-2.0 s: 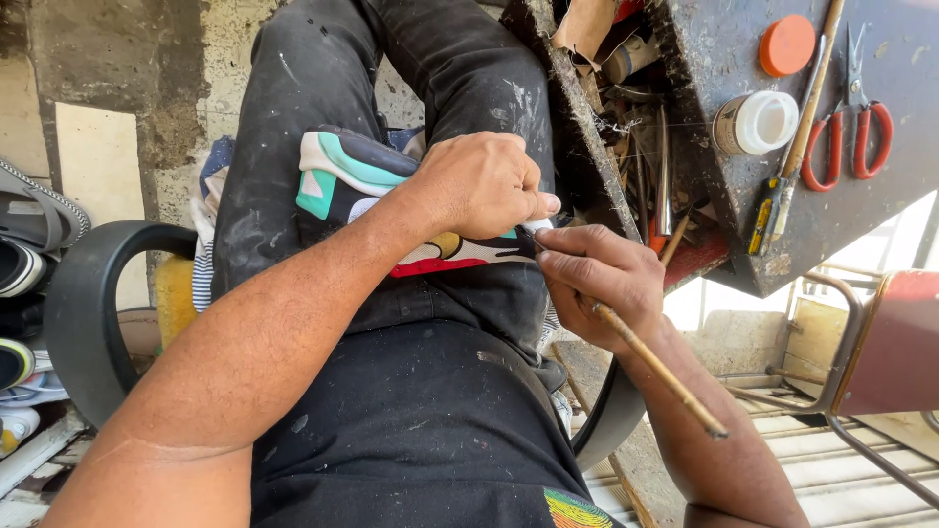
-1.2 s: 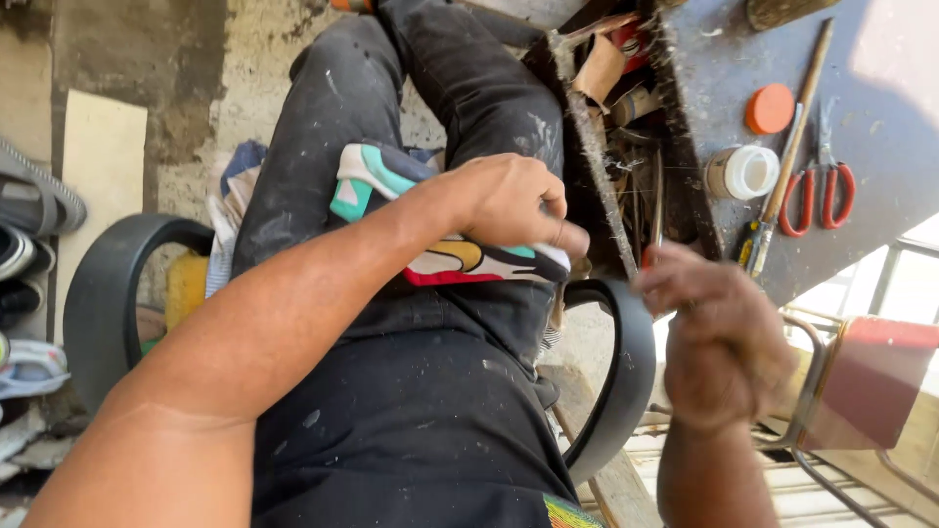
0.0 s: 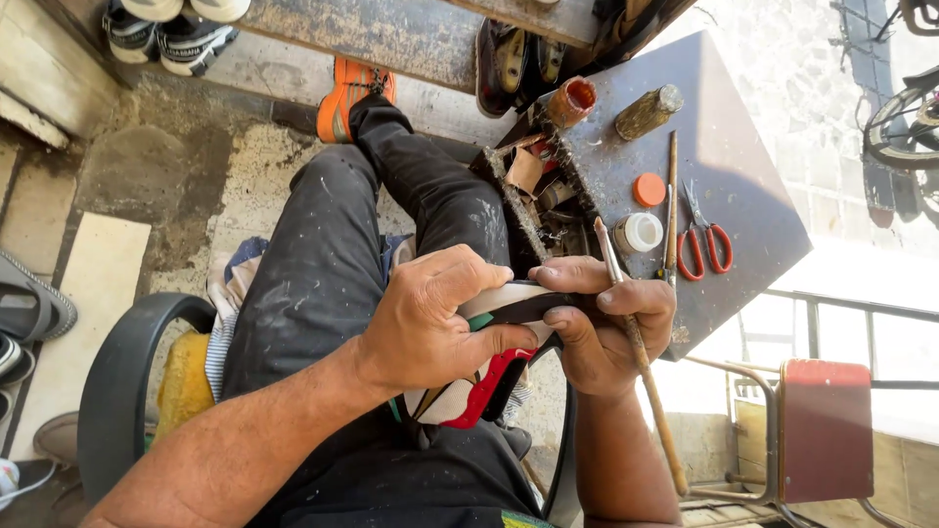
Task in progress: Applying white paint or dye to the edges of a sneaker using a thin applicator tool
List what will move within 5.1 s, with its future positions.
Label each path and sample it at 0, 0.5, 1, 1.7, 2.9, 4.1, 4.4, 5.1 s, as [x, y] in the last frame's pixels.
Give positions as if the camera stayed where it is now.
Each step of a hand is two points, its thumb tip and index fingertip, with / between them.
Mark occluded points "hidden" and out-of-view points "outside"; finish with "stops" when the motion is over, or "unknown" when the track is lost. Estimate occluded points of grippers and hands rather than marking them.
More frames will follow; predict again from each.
white, red and teal sneaker: [481, 359] [458, 365] [478, 345] [484, 336] [452, 343] [441, 346] stops
thin wooden paintbrush with white tip: [640, 352] [605, 341] [640, 351] [602, 345] [577, 322] [557, 326] [568, 320] [555, 302]
left hand: [538, 339]/[507, 281] [521, 326]/[489, 280] [530, 326]/[498, 286] [534, 330]/[502, 293] [488, 288]/[491, 255] [514, 269]/[469, 280] [509, 260]/[464, 282] [459, 288]/[473, 261]
right hand: [562, 317]/[613, 306] [531, 309]/[586, 292] [562, 317]/[642, 330] [560, 314]/[597, 315] [516, 302]/[562, 276] [488, 302]/[543, 270] [500, 295]/[544, 265] [496, 293]/[543, 258]

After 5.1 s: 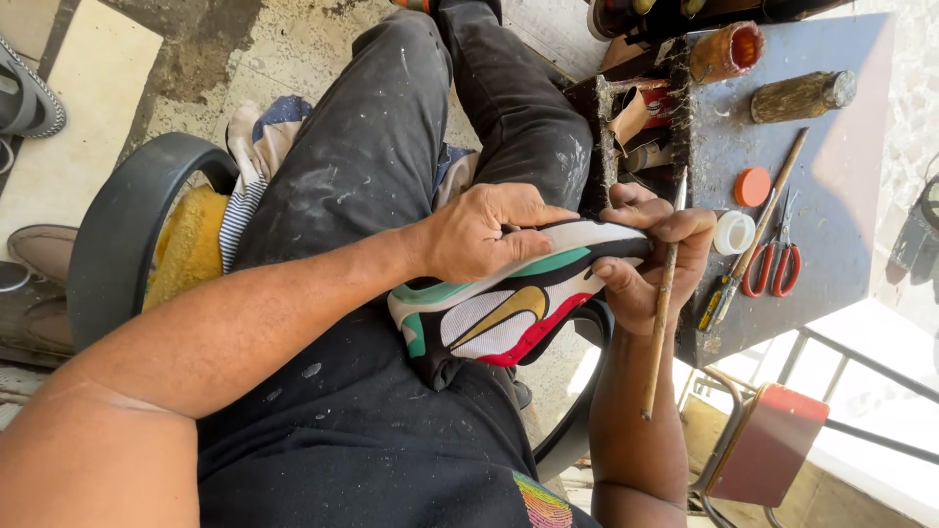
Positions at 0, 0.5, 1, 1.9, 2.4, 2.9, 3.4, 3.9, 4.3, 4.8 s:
white, red and teal sneaker: [511, 290] [513, 283] [524, 223] [504, 224] [503, 204] [495, 152] [585, 127] [585, 141] [594, 143] [600, 144]
thin wooden paintbrush with white tip: [665, 293] [654, 282] [675, 309] [627, 295] [599, 270] [587, 276] [773, 327] [783, 336] [789, 346] [854, 302]
left hand: [556, 240]/[578, 214] [537, 238]/[557, 200] [510, 234]/[540, 122] [571, 158]/[562, 102] [478, 305]/[456, 148] [486, 229]/[440, 115] [572, 197]/[549, 94] [558, 192]/[553, 93] [557, 192]/[562, 91] [575, 200]/[573, 96]
right hand: [596, 260]/[668, 239] [589, 249]/[663, 229] [624, 239]/[656, 233] [590, 225]/[615, 217] [564, 215]/[590, 210] [555, 224]/[565, 218] [726, 254]/[695, 243] [711, 285]/[720, 272] [718, 295]/[729, 287] [790, 265]/[795, 255]

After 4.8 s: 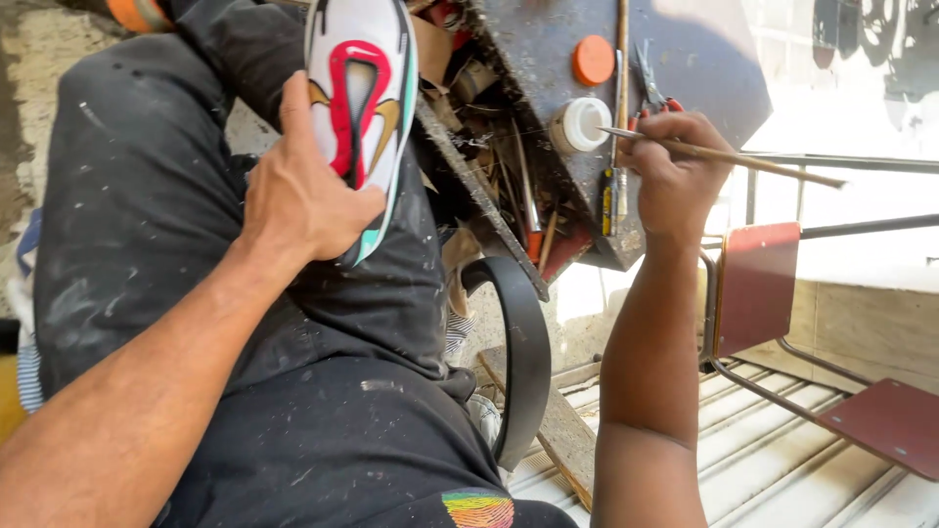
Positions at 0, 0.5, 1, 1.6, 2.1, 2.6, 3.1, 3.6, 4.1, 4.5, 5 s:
white, red and teal sneaker: [359, 117] [388, 102] [378, 98] [392, 96] [391, 91] [391, 90] [388, 91] [389, 91] [388, 99] stops
thin wooden paintbrush with white tip: [719, 155] [690, 119] [685, 143] [559, 173] [514, 161] [517, 160] [514, 155] [523, 157] [529, 147] [530, 138] [516, 150]
left hand: [369, 192]/[294, 77] [391, 170]/[316, 49] [387, 170]/[309, 53] [380, 167]/[325, 54] [378, 173]/[333, 56] [372, 169]/[327, 54] [372, 166]/[325, 55] [372, 167]/[326, 53] [385, 169]/[322, 51] [370, 166]/[323, 52] [371, 166]/[324, 51]
right hand: [644, 143]/[641, 131] [619, 117]/[625, 113] [645, 131]/[658, 127] [466, 186]/[484, 170] [431, 161]/[429, 157] [435, 141]/[440, 143] [435, 134]/[442, 140] [438, 138]/[446, 143] [440, 139]/[448, 145] [438, 138]/[452, 144] [428, 148]/[439, 151]

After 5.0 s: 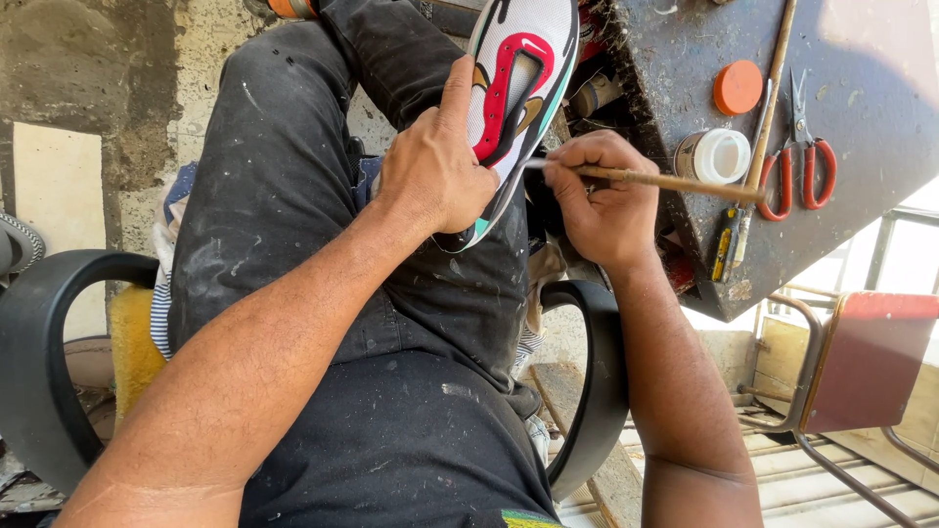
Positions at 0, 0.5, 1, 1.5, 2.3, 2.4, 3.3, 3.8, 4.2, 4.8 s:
thin wooden paintbrush with white tip: [643, 177] [646, 189] [646, 190] [629, 183] [898, 208] [870, 192] [828, 225] [632, 193] [626, 158] [602, 179]
left hand: [484, 171]/[463, 52] [483, 170]/[462, 54] [486, 174]/[458, 57] [494, 181]/[475, 56] [491, 187]/[452, 58] [490, 200]/[453, 60] [483, 187]/[465, 87] [471, 191]/[458, 68] [479, 188]/[462, 69] [486, 192]/[467, 71]
right hand: [548, 162]/[559, 166] [561, 153]/[569, 162] [552, 170]/[564, 180] [550, 157]/[559, 166] [801, 183]/[798, 173] [784, 177]/[783, 168] [786, 189]/[798, 214] [531, 207]/[541, 203] [525, 186]/[541, 180] [510, 203]/[516, 206]

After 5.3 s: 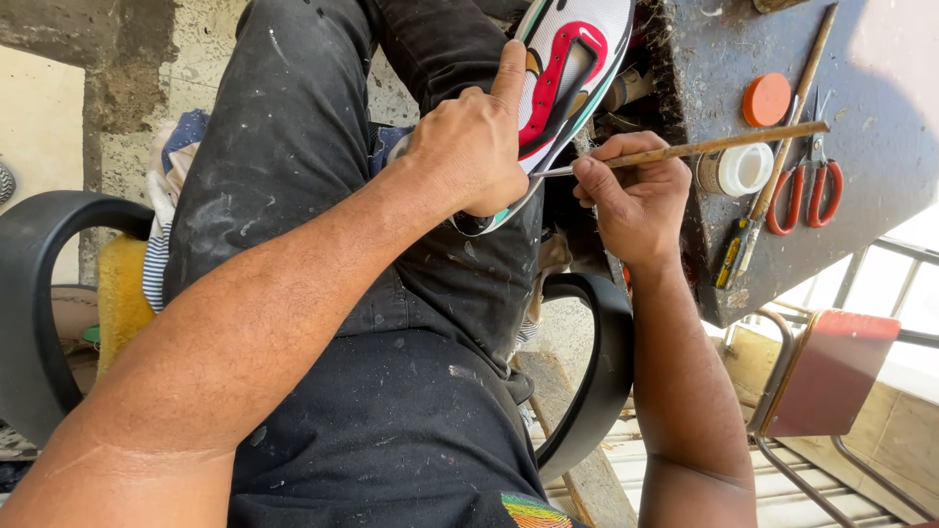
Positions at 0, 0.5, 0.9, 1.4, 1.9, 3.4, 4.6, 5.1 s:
thin wooden paintbrush with white tip: [678, 151] [664, 146] [651, 181] [620, 205] [669, 216] [656, 162] [620, 193] [854, 220]
left hand: [506, 163]/[511, 39] [506, 167]/[514, 39] [521, 172]/[518, 39] [518, 169]/[519, 43] [517, 174]/[516, 39] [503, 166]/[508, 37] [512, 169]/[504, 36] [478, 178]/[492, 50]
right hand: [578, 157]/[597, 162] [559, 166]/[580, 166] [556, 174]/[562, 180] [526, 226]/[536, 231] [568, 199]/[580, 206] [550, 177]/[565, 179] [518, 238]/[536, 236] [812, 209]/[821, 201]

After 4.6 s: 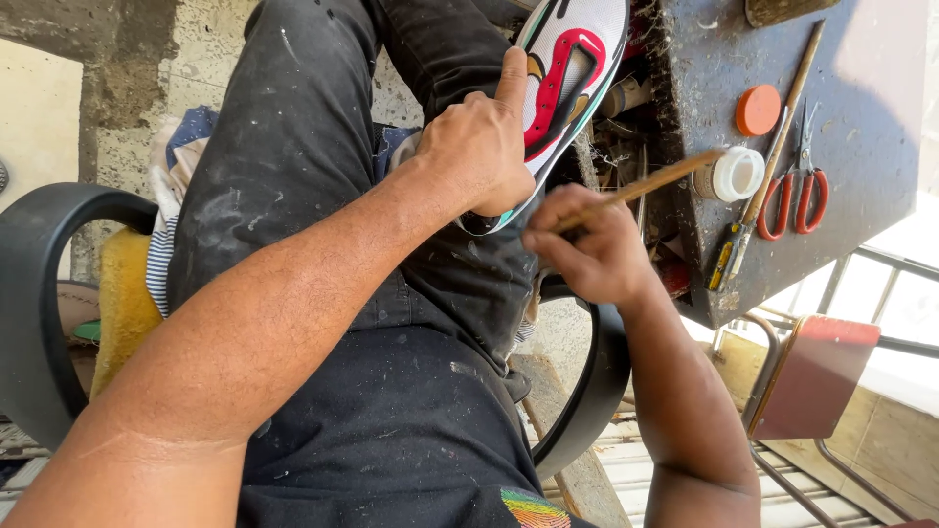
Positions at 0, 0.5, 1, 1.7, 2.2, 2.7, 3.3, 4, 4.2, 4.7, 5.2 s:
white, red and teal sneaker: [560, 95] [556, 99] [552, 99] [550, 106] [562, 99] [557, 103] [553, 102] [555, 102] [556, 102] [554, 102] [516, 93]
thin wooden paintbrush with white tip: [624, 195] [843, 224] [882, 188] [857, 204] [713, 230] [652, 177] [619, 160] [652, 160] [661, 156] [659, 160] [556, 200]
left hand: [519, 170]/[514, 43] [486, 179]/[501, 56] [495, 192]/[491, 87] [507, 193]/[494, 78] [493, 174]/[505, 62] [506, 179]/[503, 62] [504, 178]/[499, 61] [502, 174]/[500, 62] [500, 176]/[499, 61] [503, 178]/[500, 64] [476, 192]/[471, 71]
right hand: [525, 237]/[542, 235] [804, 214]/[812, 206] [802, 172]/[816, 171] [812, 185]/[822, 190] [619, 234]/[632, 224] [549, 190]/[568, 192] [524, 196]/[544, 199] [555, 169]/[575, 179] [563, 159]/[588, 167] [563, 160]/[580, 165] [566, 208]/[558, 148]

